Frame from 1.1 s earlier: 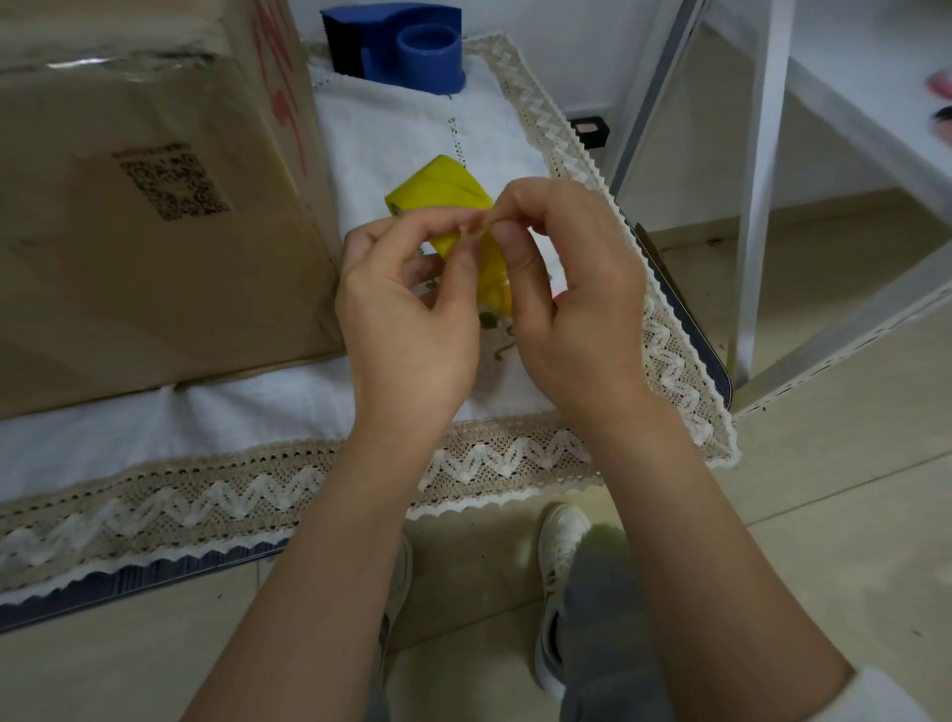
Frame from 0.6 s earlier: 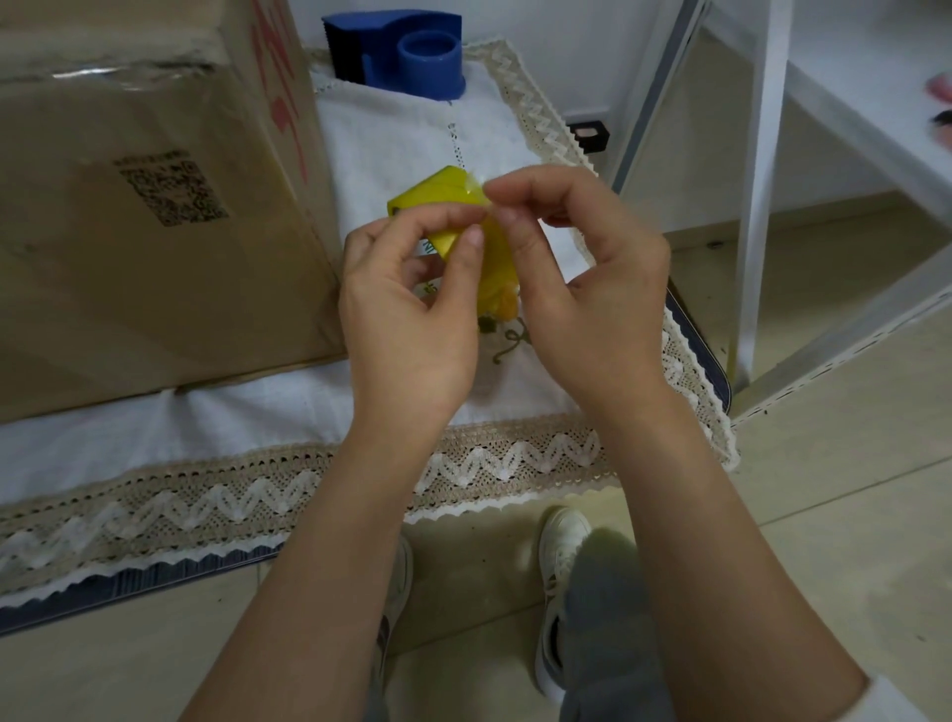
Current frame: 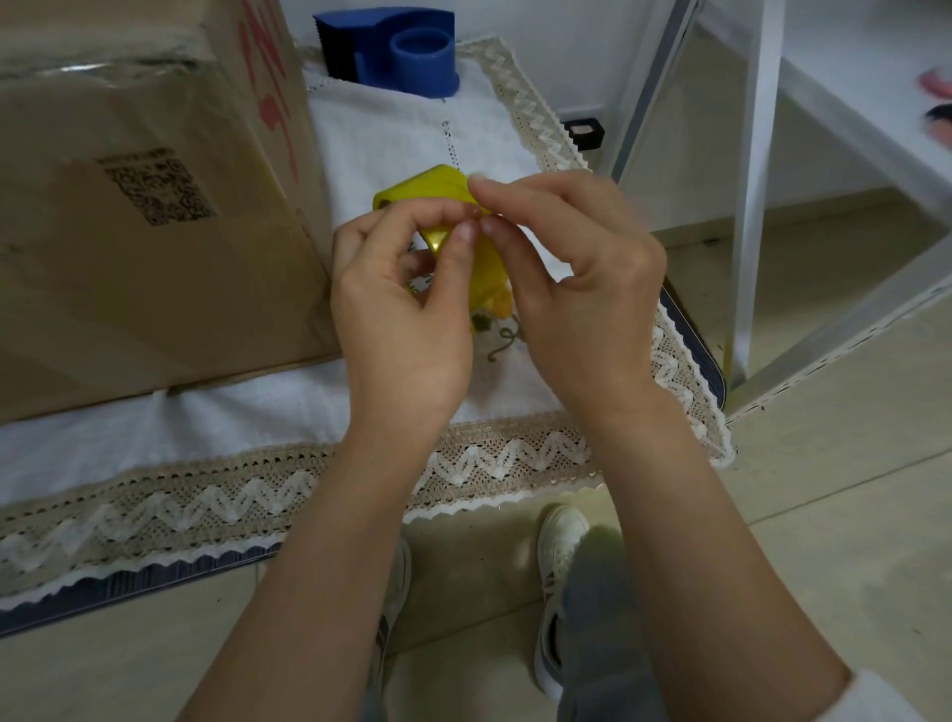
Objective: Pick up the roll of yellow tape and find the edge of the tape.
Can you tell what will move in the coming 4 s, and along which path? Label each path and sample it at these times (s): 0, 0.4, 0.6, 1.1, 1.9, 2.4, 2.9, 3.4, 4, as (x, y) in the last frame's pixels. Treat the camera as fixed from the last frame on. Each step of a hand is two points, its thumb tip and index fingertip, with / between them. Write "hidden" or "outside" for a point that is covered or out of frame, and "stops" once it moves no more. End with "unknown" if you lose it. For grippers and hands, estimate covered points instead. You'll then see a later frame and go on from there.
roll of yellow tape: (451, 232) (467, 239) (469, 238) (451, 242) (459, 244) (469, 242) (454, 232) (454, 233) (466, 198)
left hand: (465, 222)/(473, 210) (498, 252)/(458, 168) (503, 249)/(451, 171) (487, 252)/(427, 171) (494, 256)/(426, 159) (500, 267)/(429, 159) (483, 257)/(414, 157) (482, 257)/(411, 165) (448, 223)/(399, 189)
right hand: (502, 212)/(493, 183) (522, 197)/(511, 177) (525, 198)/(512, 184) (508, 214)/(494, 210) (505, 207)/(525, 143) (517, 199)/(508, 187) (557, 186)/(539, 166) (494, 225)/(488, 227) (494, 188)/(484, 190)

